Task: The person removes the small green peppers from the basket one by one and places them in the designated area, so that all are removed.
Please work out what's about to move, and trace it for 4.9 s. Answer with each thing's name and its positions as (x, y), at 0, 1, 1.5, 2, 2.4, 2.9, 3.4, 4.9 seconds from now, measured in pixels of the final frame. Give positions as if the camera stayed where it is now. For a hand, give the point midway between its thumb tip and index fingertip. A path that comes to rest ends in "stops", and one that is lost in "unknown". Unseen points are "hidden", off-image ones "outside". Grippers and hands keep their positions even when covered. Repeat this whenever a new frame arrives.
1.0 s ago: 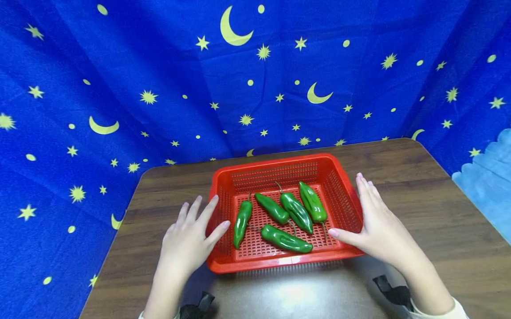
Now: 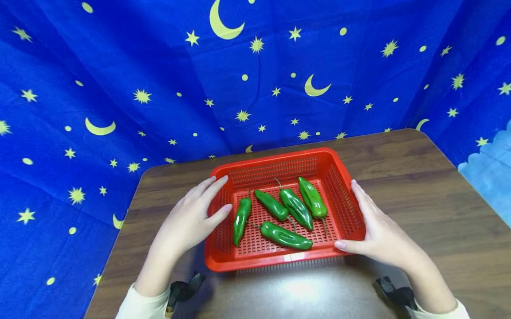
small green pepper: (272, 205) (272, 205) (272, 205) (272, 205) (272, 205) (273, 206) (276, 199) (266, 175)
left hand: (228, 192) (274, 194) (273, 197) (271, 203) (270, 206) (269, 205) (272, 199) (266, 177)

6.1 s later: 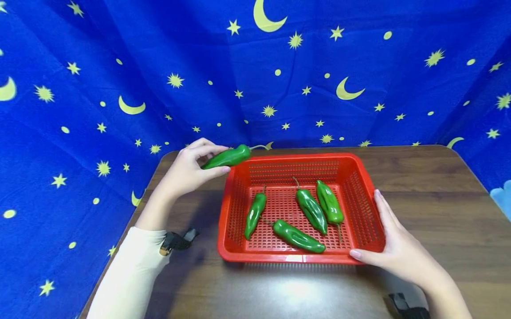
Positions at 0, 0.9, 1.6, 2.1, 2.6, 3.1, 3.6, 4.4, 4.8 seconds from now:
small green pepper: (227, 158) (189, 184) (195, 193) (196, 195) stops
left hand: (226, 160) (189, 184) (193, 196) (196, 197) (194, 195) (209, 173) (248, 159) (309, 181) (312, 198)

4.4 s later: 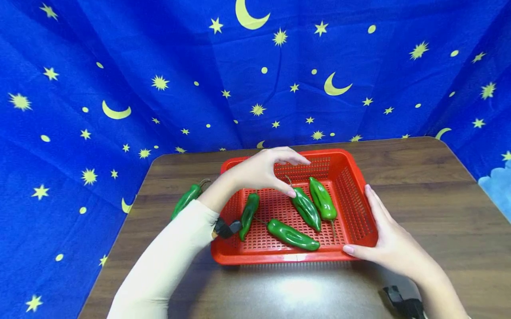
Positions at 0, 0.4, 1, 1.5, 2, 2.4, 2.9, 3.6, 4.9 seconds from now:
small green pepper: (307, 209) (307, 209) (307, 209) (308, 210) (310, 211) (311, 212) (313, 212) (314, 215) (281, 176)
left hand: (301, 179) (305, 195) (305, 204) (305, 215) (306, 216) (308, 216) (311, 214) (311, 219) (283, 180)

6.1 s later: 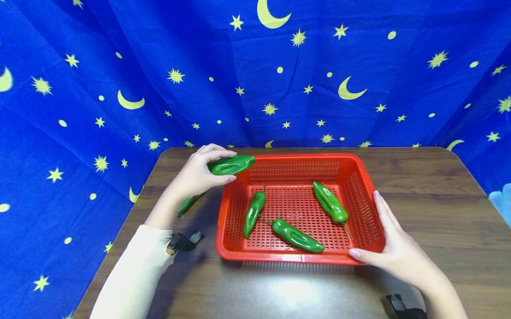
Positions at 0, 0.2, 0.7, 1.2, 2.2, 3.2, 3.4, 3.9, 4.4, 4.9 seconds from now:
small green pepper: (231, 165) (215, 166) (195, 183) (202, 197) (207, 204) (198, 208) stops
left hand: (233, 167) (219, 167) (196, 182) (202, 198) (207, 203) (245, 169) (269, 168) (317, 177) (331, 197) (331, 209)

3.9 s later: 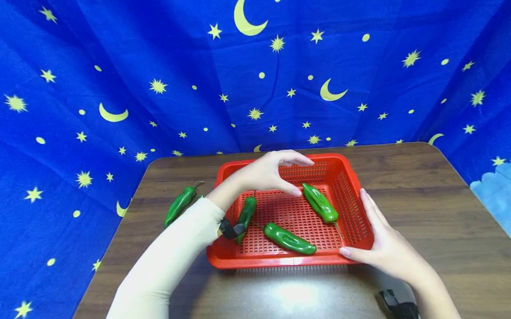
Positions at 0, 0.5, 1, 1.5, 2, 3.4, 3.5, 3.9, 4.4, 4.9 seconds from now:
small light green pepper: (320, 204) (320, 204) (322, 207) (321, 208) (320, 208) (295, 171) (293, 169) (273, 165) (223, 166) (175, 178)
left hand: (305, 178) (320, 197) (321, 209) (318, 209) (318, 211) (296, 173) (294, 170) (274, 165) (226, 166) (177, 177)

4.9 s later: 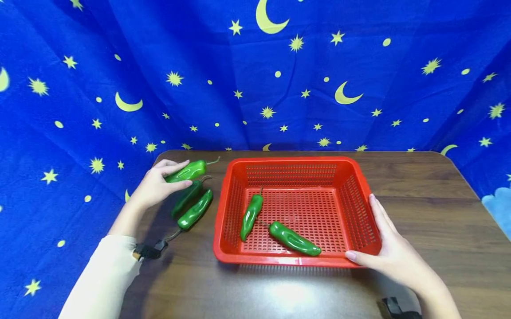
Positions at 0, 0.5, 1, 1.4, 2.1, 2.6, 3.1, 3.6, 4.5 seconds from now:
small light green pepper: (187, 172) (169, 187) (172, 192) (170, 193) stops
left hand: (188, 171) (168, 186) (170, 192) (168, 192) (232, 179) (282, 204) (293, 221) (301, 241) (294, 250)

